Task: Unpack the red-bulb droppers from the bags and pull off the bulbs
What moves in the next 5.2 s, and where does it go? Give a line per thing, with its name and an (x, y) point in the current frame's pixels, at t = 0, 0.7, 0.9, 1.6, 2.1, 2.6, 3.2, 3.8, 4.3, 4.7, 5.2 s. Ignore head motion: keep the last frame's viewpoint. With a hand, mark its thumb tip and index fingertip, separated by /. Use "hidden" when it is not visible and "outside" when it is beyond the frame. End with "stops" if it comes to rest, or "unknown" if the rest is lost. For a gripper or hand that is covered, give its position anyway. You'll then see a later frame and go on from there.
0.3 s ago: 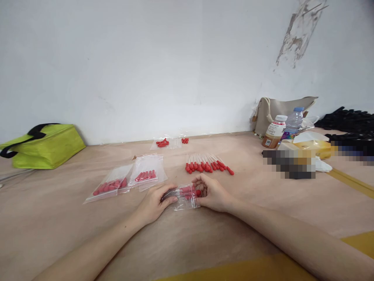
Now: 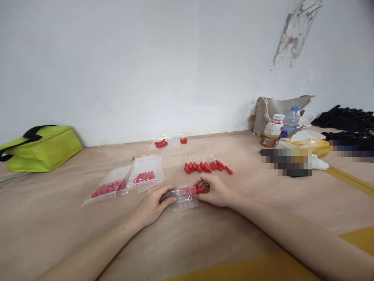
red-bulb dropper: (193, 190) (206, 174) (221, 150) (219, 161) hidden hidden hidden hidden hidden hidden hidden
bunch of red-bulb droppers: (179, 192) (178, 191) (177, 191) (178, 191) (177, 191) (182, 198) (187, 200) (197, 193) (226, 149) (222, 159) (223, 161)
left hand: (176, 197)/(177, 188) (172, 196)/(174, 186) (172, 195)/(173, 186) (173, 195)/(174, 186) (170, 200)/(173, 188) (177, 204)/(183, 191) (177, 209)/(184, 190) (175, 210)/(183, 191) (172, 210)/(181, 196) stops
right hand: (197, 196)/(196, 190) (218, 169)/(218, 167) (228, 149)/(230, 149) (215, 158)/(217, 162) (195, 195)/(195, 192) (191, 210)/(189, 196) (197, 208)/(195, 198) (200, 187)/(201, 186) (231, 151)/(230, 145) (226, 163)/(217, 160) (222, 169)/(221, 155)

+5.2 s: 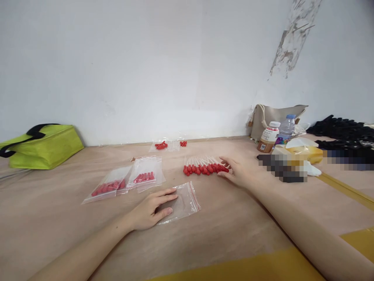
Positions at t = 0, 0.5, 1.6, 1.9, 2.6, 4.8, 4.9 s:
clear zip bag: (178, 203) (180, 203) (180, 203) (180, 203) (179, 202) (150, 165) (150, 165)
clear zip bag: (144, 173) (144, 173) (144, 173) (144, 173) (144, 173) (147, 176) (159, 186)
bunch of red-bulb droppers: (144, 175) (144, 175) (144, 175) (144, 175) (144, 175) (149, 176) (162, 186)
left hand: (170, 210)/(180, 197) (171, 209)/(180, 196) (171, 209)/(180, 196) (171, 209)/(179, 197) (172, 208)/(181, 198) (119, 160)/(118, 162) (138, 169)/(137, 171)
right hand: (220, 173)/(219, 158) (217, 169)/(214, 166) (222, 165)/(221, 164) (225, 164)/(223, 162) (206, 186)/(201, 178) (197, 209)/(191, 199) (197, 205)/(192, 196)

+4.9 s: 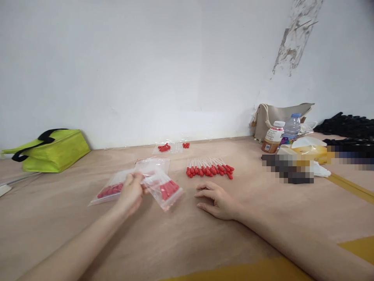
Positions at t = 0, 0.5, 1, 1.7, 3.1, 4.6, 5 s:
clear zip bag: (162, 188) (188, 204) (188, 204) (189, 204) (182, 212) (186, 202) (185, 202)
bunch of red-bulb droppers: (165, 187) (189, 198) (190, 197) (192, 198) (190, 207) (187, 197) (186, 197)
left hand: (142, 171)/(141, 173) (169, 191)/(167, 195) (170, 185)/(174, 176) (186, 214)/(196, 200) (198, 196)/(199, 204) (175, 207)/(182, 193) (174, 202)/(178, 194)
right hand: (201, 207)/(195, 198) (208, 195)/(204, 198) (210, 195)/(209, 193) (210, 203)/(210, 204) (205, 209)/(206, 213) (200, 207)/(199, 189) (196, 209)/(199, 195)

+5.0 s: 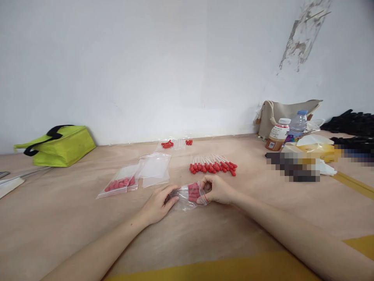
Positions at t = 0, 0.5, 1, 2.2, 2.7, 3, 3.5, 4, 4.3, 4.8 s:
bunch of red-bulb droppers: (190, 191) (191, 191) (193, 189) (204, 170) (182, 163) (184, 164) stops
left hand: (178, 195)/(182, 188) (178, 194)/(182, 190) (178, 194)/(183, 191) (194, 175)/(198, 180) (188, 163)/(186, 166) (191, 161)/(190, 163) (191, 165)/(187, 166) (185, 163)/(183, 164) (184, 189)/(192, 184) (184, 205)/(191, 190)
right hand: (199, 203)/(203, 190) (199, 193)/(200, 189) (198, 197)/(202, 186) (207, 175)/(208, 173) (209, 184)/(205, 180) (212, 179)/(210, 177) (211, 184)/(208, 185) (214, 191)/(208, 191) (209, 194)/(204, 193) (201, 213)/(193, 200)

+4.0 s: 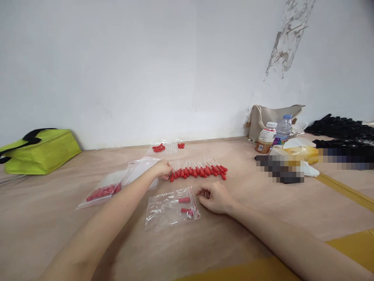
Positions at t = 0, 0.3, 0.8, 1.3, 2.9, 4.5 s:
pair of red-bulb droppers: (179, 206) (179, 206) (176, 211) (179, 207) (215, 180) hidden
left hand: (175, 168)/(174, 169) (172, 197)/(181, 191) (172, 215)/(180, 198) (173, 215)/(180, 198) (175, 218)/(183, 196) unknown
right hand: (204, 198)/(198, 198) (198, 201)/(193, 200) (190, 222)/(181, 209) (189, 216)/(186, 210) (218, 171)/(218, 168) (200, 193)/(194, 192)

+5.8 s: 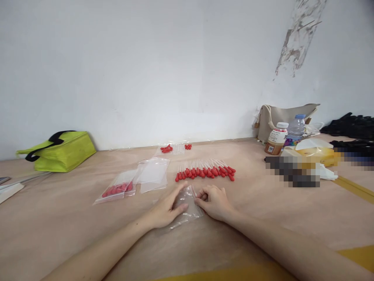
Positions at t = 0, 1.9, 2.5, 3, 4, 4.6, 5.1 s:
clear zip bag: (182, 208) (151, 174) stops
clear zip bag: (118, 187) (173, 199) (187, 207) (186, 211) (187, 209) (186, 214) (183, 211)
right hand: (197, 199)/(200, 201) (193, 206)/(190, 201) (200, 192)/(202, 187) (204, 204)/(207, 193) (204, 200)/(202, 194) (204, 201)/(208, 206) (211, 199)/(204, 204)

